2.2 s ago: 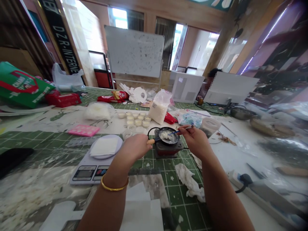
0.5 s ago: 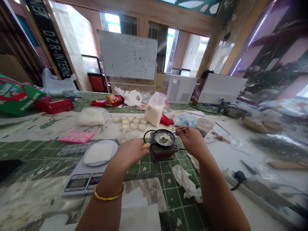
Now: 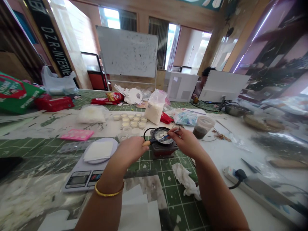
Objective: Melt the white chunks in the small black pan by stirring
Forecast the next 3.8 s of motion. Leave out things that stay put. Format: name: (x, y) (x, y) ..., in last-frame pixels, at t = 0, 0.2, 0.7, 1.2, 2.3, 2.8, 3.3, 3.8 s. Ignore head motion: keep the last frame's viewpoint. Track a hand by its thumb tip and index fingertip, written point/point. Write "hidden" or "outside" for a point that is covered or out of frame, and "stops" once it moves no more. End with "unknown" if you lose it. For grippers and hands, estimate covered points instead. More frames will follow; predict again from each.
thin blue stirring stick: (169, 134) (173, 131) (173, 133) (172, 134) (173, 129) (178, 130) (175, 127) (174, 138)
right hand: (171, 132)/(168, 135) (175, 129)/(172, 132) (175, 130)/(173, 135) (174, 130)/(172, 134) (174, 128)/(172, 129) (178, 126)/(176, 130) (179, 127)/(177, 129) (179, 132)/(176, 135)

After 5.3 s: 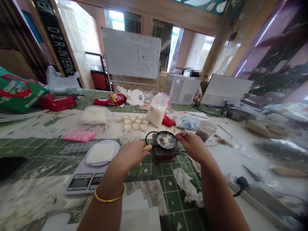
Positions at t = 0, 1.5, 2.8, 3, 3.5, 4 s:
thin blue stirring stick: (178, 138) (171, 138) (174, 138) (177, 137) (176, 142) (176, 141)
right hand: (180, 135)/(177, 136) (173, 137)/(170, 139) (176, 136)/(173, 136) (178, 139)/(174, 137) (178, 143)/(174, 142) (179, 145)/(175, 143)

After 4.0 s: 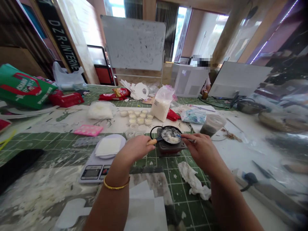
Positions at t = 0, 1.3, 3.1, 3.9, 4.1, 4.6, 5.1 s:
thin blue stirring stick: (181, 137) (180, 141) (180, 148) (180, 145) (179, 145) (181, 146) (178, 139)
left hand: (154, 147)/(149, 149) (154, 147)/(149, 150) (182, 142)/(198, 152) (183, 143)/(199, 153) (183, 145)/(199, 153) (185, 145)/(201, 154) (182, 141)/(195, 148)
right hand: (184, 141)/(180, 138) (183, 140)/(179, 138) (249, 176)/(250, 179) (247, 177)/(245, 179) (246, 177)/(245, 179) (230, 166)/(233, 160) (180, 143)/(177, 138)

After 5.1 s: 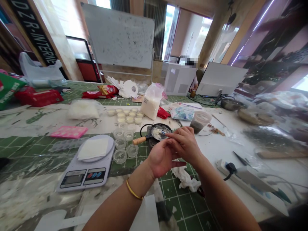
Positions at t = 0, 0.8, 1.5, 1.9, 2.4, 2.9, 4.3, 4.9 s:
thin blue stirring stick: (167, 135) (173, 125) (172, 127) (170, 129) (166, 133) (169, 135) (168, 135) (170, 130)
left hand: (171, 137)/(183, 144) (132, 125)/(129, 134) (142, 141)/(139, 146) (145, 139)/(140, 146) (145, 138)/(139, 146) (146, 139)/(140, 147) stops
right hand: (170, 140)/(166, 134) (175, 126)/(171, 126) (175, 127)/(171, 127) (173, 128)/(169, 129) (174, 130)/(170, 131) (174, 130)/(171, 133) (174, 130)/(170, 132) (176, 127)/(172, 127)

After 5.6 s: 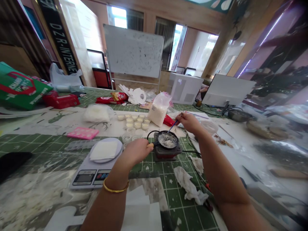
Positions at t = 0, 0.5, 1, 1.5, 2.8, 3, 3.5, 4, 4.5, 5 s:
thin blue stirring stick: (172, 126) (183, 139) (179, 139) (178, 140) (180, 140) (179, 139) (183, 138) (178, 140) (182, 138) (180, 138)
right hand: (178, 117)/(176, 123) (191, 133)/(187, 136) (187, 135)/(185, 138) (186, 137)/(183, 139) (187, 137)/(184, 139) (187, 137)/(184, 138) (190, 135)/(187, 137) (188, 136)/(184, 138) (190, 136)/(187, 137) (187, 136)/(184, 136)

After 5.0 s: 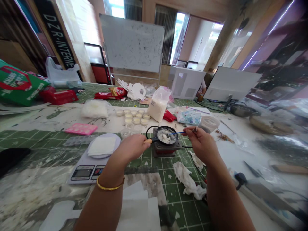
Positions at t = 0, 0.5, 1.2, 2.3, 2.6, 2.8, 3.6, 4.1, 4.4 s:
thin blue stirring stick: (179, 133) (176, 133) (175, 135) (177, 130) (178, 130) (180, 131) (176, 134) (172, 138) (173, 139)
right hand: (187, 130)/(184, 131) (184, 132)/(180, 132) (182, 133)/(178, 134) (181, 131)/(177, 130) (183, 130)/(179, 130) (186, 130)/(183, 130) (183, 133)/(179, 134) (181, 136)/(176, 136) (179, 136)/(175, 136)

